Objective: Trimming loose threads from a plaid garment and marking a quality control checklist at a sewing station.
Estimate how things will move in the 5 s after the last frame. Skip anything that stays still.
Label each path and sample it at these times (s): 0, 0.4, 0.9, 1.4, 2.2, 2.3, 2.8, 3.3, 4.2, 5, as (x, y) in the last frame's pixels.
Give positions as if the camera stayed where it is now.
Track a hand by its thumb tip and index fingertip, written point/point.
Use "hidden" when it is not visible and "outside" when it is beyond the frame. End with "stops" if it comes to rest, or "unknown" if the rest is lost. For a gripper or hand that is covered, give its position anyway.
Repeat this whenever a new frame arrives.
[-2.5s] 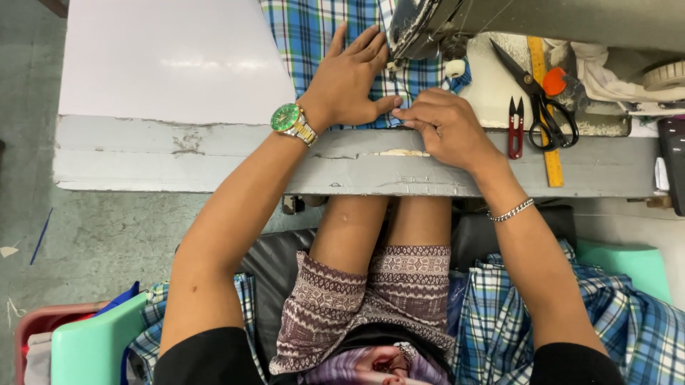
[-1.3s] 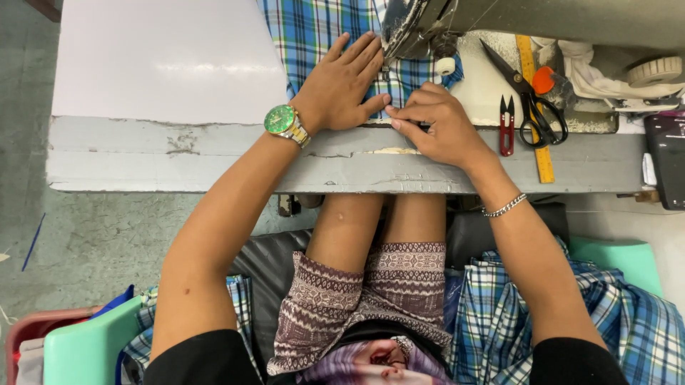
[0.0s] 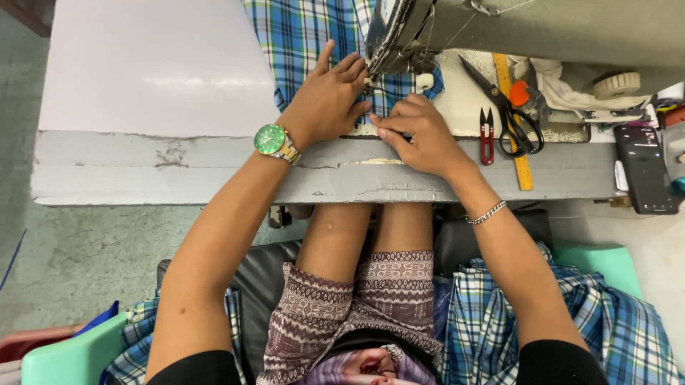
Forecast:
blue plaid garment: (305, 41) (311, 47) (306, 39) (306, 31) (305, 33) (305, 32) (306, 29) stops
left hand: (370, 104)/(367, 69) (371, 107)/(368, 67) (370, 102)/(367, 54) (369, 100)/(367, 50) (369, 97)/(366, 47) (368, 96)/(366, 47) (368, 92)/(369, 47) (368, 91)/(369, 45) (366, 88)/(368, 43) (365, 81)/(367, 33)
right hand: (376, 129)/(370, 123) (378, 128)/(370, 123) (382, 124)/(368, 111) (383, 121)/(372, 105) (392, 113)/(382, 104) (398, 110)/(388, 105) (401, 108)/(393, 115) (410, 106)/(404, 118) (409, 106)/(397, 97) (409, 105)/(397, 87)

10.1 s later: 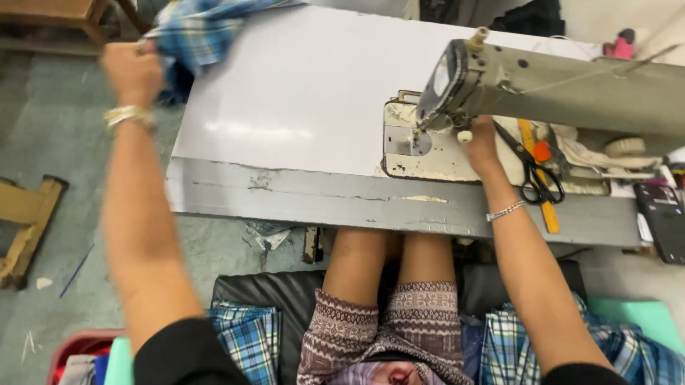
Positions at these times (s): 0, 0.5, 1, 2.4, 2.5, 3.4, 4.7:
blue plaid garment: (198, 34) (223, 106) (310, 362) (273, 357) (274, 357) (269, 358) (274, 374)
red thread snips: hidden (454, 163) (453, 170) (634, 288) (640, 287) hidden (488, 368)
right hand: (450, 130)/(449, 125) (464, 154)/(457, 167) (458, 158)/(453, 176) (646, 273)/(613, 271) (642, 269)/(631, 257) (598, 268)/(594, 269) (453, 358)/(471, 323)

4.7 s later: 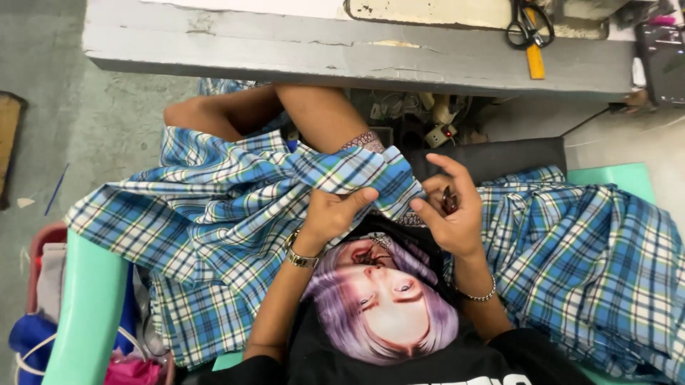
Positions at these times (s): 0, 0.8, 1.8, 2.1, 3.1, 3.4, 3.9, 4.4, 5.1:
blue plaid garment: (230, 219) (234, 218) (202, 218) (176, 219) (194, 221) (204, 210) (223, 223) (222, 241) (225, 229)
red thread snips: (448, 199) (436, 189) (404, 206) (406, 193) (474, 171) (432, 172) (412, 183) (402, 198) (403, 198)
left hand: (375, 190)/(372, 165) (365, 185)/(361, 198) (348, 176)/(338, 178) (307, 158)/(300, 157) (350, 200)/(340, 202) (377, 193)/(371, 192) (372, 195)/(368, 193) (374, 204)/(370, 202) (370, 202)/(366, 201)
right hand: (414, 195)/(433, 157) (403, 190)/(418, 159) (378, 216)/(385, 202) (380, 198)/(386, 195) (455, 178)/(459, 143) (407, 186)/(407, 156) (398, 186)/(398, 175) (390, 203)/(394, 193) (391, 202)/(394, 188)

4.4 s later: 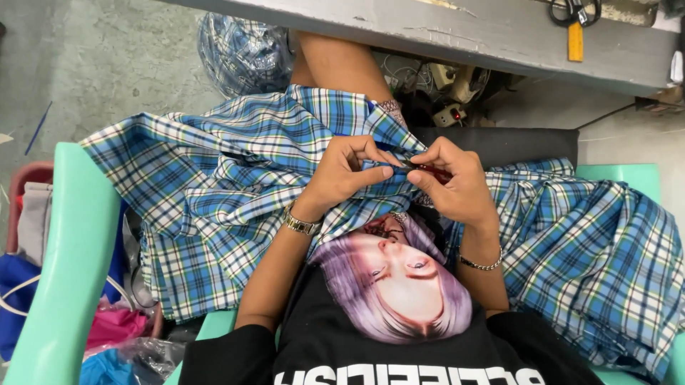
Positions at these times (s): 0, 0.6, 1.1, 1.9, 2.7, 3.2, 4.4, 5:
blue plaid garment: (230, 192) (234, 181) (215, 174) (263, 192) (248, 161) (243, 167) (298, 159) (311, 178)
red thread snips: (426, 168) (427, 168) (547, 4) hidden outside outside outside hidden
left hand: (395, 171)/(391, 169) (391, 169)/(387, 168) (357, 104)/(382, 117) (327, 125)/(321, 116) (397, 193)/(398, 191) (373, 189)/(375, 171) (231, 81)/(193, 28) (412, 190)/(417, 135)
right hand: (410, 173)/(415, 163) (411, 172)/(415, 158) outside (450, 164)/(443, 165) (417, 211)/(418, 183) (436, 196)/(445, 142) (452, 206)/(459, 211) (461, 214)/(475, 225)

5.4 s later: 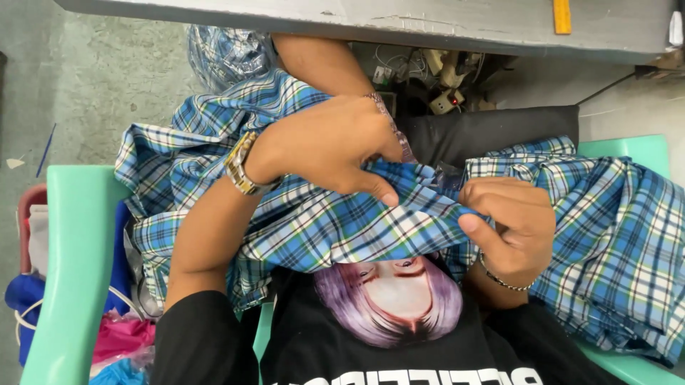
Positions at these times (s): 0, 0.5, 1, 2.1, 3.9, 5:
blue plaid garment: (278, 198) (261, 159) (257, 164) (329, 218) (320, 198) (320, 198)
left hand: (402, 212)/(355, 158) (421, 199)/(385, 190) (433, 206)/(410, 201) (300, 147)/(295, 130) outside outside
right hand: (463, 216)/(486, 232) (453, 212)/(458, 215) (434, 204)/(442, 205) unknown

